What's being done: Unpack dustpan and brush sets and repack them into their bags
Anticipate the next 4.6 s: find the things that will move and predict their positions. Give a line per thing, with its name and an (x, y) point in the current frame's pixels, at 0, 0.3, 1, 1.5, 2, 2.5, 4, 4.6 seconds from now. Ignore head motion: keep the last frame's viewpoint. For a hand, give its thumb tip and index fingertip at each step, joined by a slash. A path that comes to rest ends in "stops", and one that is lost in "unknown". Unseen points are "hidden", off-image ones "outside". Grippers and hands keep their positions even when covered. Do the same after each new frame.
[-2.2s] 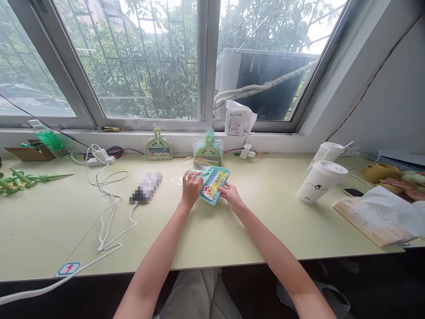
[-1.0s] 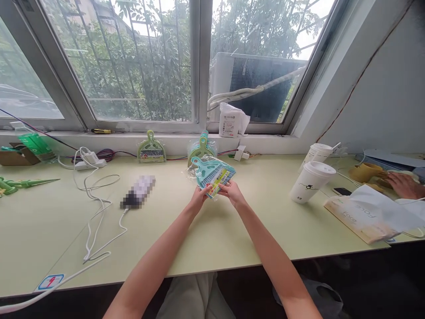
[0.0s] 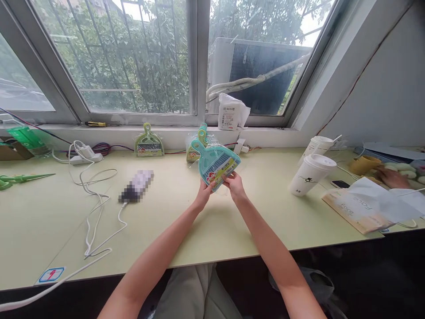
teal dustpan and brush set in clear bag: (217, 165) (217, 165) (216, 167) (215, 168) (212, 170) (203, 170) (209, 175) (213, 174)
left hand: (216, 180)/(211, 172) (215, 180)/(209, 172) (213, 179)/(209, 173) (210, 176)/(210, 174) (208, 179)/(204, 174) (196, 178)/(197, 175) (206, 185)/(204, 181) (208, 180)/(193, 167)
right hand: (221, 175)/(225, 171) (220, 175)/(223, 171) (220, 176)/(223, 174) (219, 176)/(222, 175) (217, 177)/(218, 176) (224, 174)/(221, 172) (227, 173)/(227, 175) (226, 176)/(225, 175)

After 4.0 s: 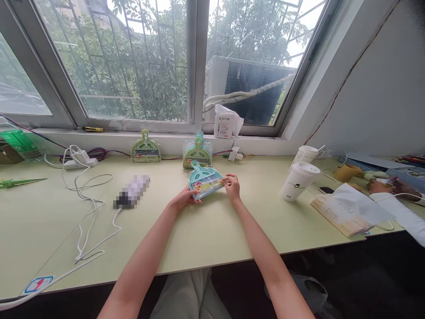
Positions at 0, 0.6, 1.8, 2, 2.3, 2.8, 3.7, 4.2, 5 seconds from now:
teal dustpan and brush set in clear bag: (205, 181) (209, 180) (207, 175) (207, 175) (207, 175) (208, 175) (197, 161) stops
left hand: (202, 191)/(200, 187) (204, 186)/(190, 173) (197, 186)/(186, 172) (195, 184)/(193, 176) (196, 185)/(194, 179) (195, 185)/(195, 179) (185, 170)/(183, 167) (185, 165)/(186, 159) (154, 158)/(148, 153)
right hand: (222, 179)/(222, 181) (222, 182)/(220, 181) (216, 186)/(220, 178) (217, 186)/(218, 180) (217, 187)/(218, 181) (217, 187)/(219, 181) (212, 173)/(211, 164) unknown

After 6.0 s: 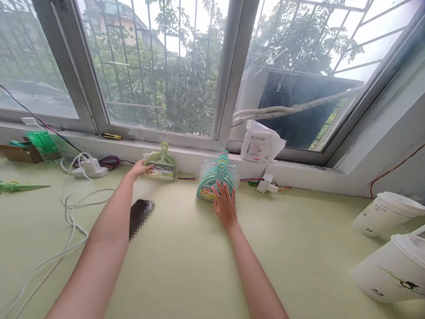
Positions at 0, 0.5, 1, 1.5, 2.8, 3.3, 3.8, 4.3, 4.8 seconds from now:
light green dustpan: (164, 170) (174, 181) (205, 211) (224, 220) (214, 223) (210, 225) (224, 232) (224, 235) (201, 243)
light green hand brush with grey bristles: (165, 172) (175, 182) (205, 212) (224, 221) (214, 227) (211, 228) (219, 238) (222, 243) (249, 249)
colourful paper label card: (166, 180) (179, 193) (210, 229) (232, 242) (228, 247) (293, 249) (299, 264) stops
clear plastic bag: (164, 169) (173, 180) (204, 214) (221, 220) (107, 232) stops
right hand: (217, 201)/(210, 188) (216, 223)/(212, 208) (220, 240)/(217, 246) (234, 241)/(236, 227) (231, 237)/(232, 235) (283, 236)/(279, 233) (225, 237)/(226, 231) (233, 240)/(235, 239) (248, 241)/(252, 239)

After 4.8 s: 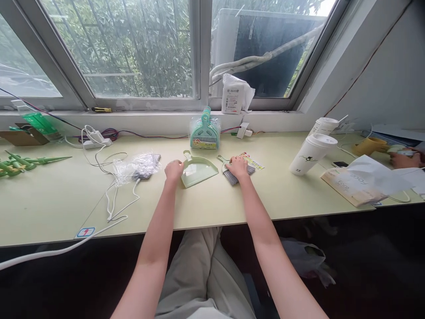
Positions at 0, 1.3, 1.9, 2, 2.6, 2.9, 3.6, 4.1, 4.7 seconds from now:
light green dustpan: (198, 171) (220, 175) (220, 174) (219, 173) (201, 157) (192, 156) (200, 157) (200, 157) (206, 156)
light green hand brush with grey bristles: (230, 171) (220, 175) (220, 175) (219, 175) (202, 159) (193, 157) (201, 159) (200, 157) (204, 157)
colourful paper label card: (252, 163) (252, 163) (252, 163) (252, 163) (244, 159) (219, 164) (215, 150) (207, 159) (211, 161)
left hand: (185, 163)/(183, 165) (201, 170)/(206, 171) (201, 170)/(207, 170) (202, 166)/(207, 160) (195, 160)/(194, 156) (185, 157)/(184, 154) (197, 157)/(193, 154) (200, 161)/(195, 153) (205, 164)/(200, 153)
right hand: (228, 164)/(231, 163) (212, 169)/(213, 169) (212, 170)/(213, 169) (212, 168)/(213, 167) (235, 160)/(237, 159) (217, 164)/(217, 162) (219, 152)/(219, 145) (202, 166)/(199, 157) (212, 159)/(213, 155)

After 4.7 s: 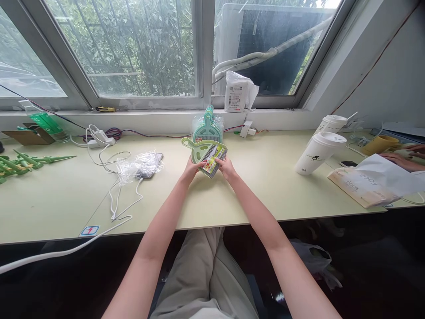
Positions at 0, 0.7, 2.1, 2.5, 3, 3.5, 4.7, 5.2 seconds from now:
light green dustpan: (208, 155) (213, 153) (212, 163) (207, 163) (210, 156) (212, 151) (212, 146) (211, 146)
light green hand brush with grey bristles: (207, 156) (211, 154) (212, 163) (206, 163) (209, 156) (212, 153) (212, 147) (212, 148)
clear plastic bag: (138, 167) (138, 167) (171, 163) (178, 156) (191, 150) (204, 146) (208, 143) (208, 144)
left hand: (208, 163)/(202, 151) (177, 157)/(172, 149) (185, 167)/(188, 162) (186, 161)/(193, 152) (200, 156)/(196, 147) (205, 154)/(206, 153) (212, 158)/(210, 150) (211, 159)/(208, 151)

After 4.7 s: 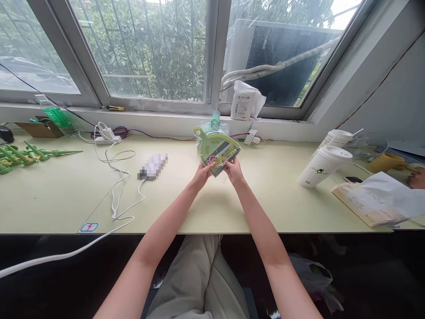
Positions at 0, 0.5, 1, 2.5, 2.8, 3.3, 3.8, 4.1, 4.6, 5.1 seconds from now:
light green dustpan: (217, 151) (217, 151) (216, 152) (218, 148) (217, 150) (214, 151) (214, 151) (208, 152) (215, 158) (219, 154)
light green hand brush with grey bristles: (218, 152) (218, 153) (216, 153) (218, 151) (217, 152) (215, 152) (215, 153) (209, 153) (216, 158) (218, 155)
colourful paper label card: (222, 158) (221, 158) (220, 160) (222, 157) (220, 158) (218, 160) (217, 160) (211, 159) (218, 165) (219, 163)
clear plastic bag: (214, 148) (215, 149) (215, 150) (217, 147) (216, 149) (214, 149) (214, 150) (207, 151) (215, 157) (219, 153)
left hand: (217, 163)/(215, 155) (216, 164)/(213, 155) (214, 164)/(210, 157) (214, 165)/(215, 158) (211, 165)/(210, 159) (209, 164)/(209, 157) (209, 164)/(208, 158) (200, 162)/(203, 159) (208, 170)/(210, 166) (209, 163)/(208, 157)
right hand: (223, 158)/(227, 155) (221, 159)/(225, 158) (220, 161)/(222, 160) (220, 160)/(225, 155) (220, 161)/(223, 159) (220, 162)/(227, 159) (222, 162)/(225, 160) (230, 163)/(231, 150) (231, 158)/(230, 159) (230, 161)/(238, 153)

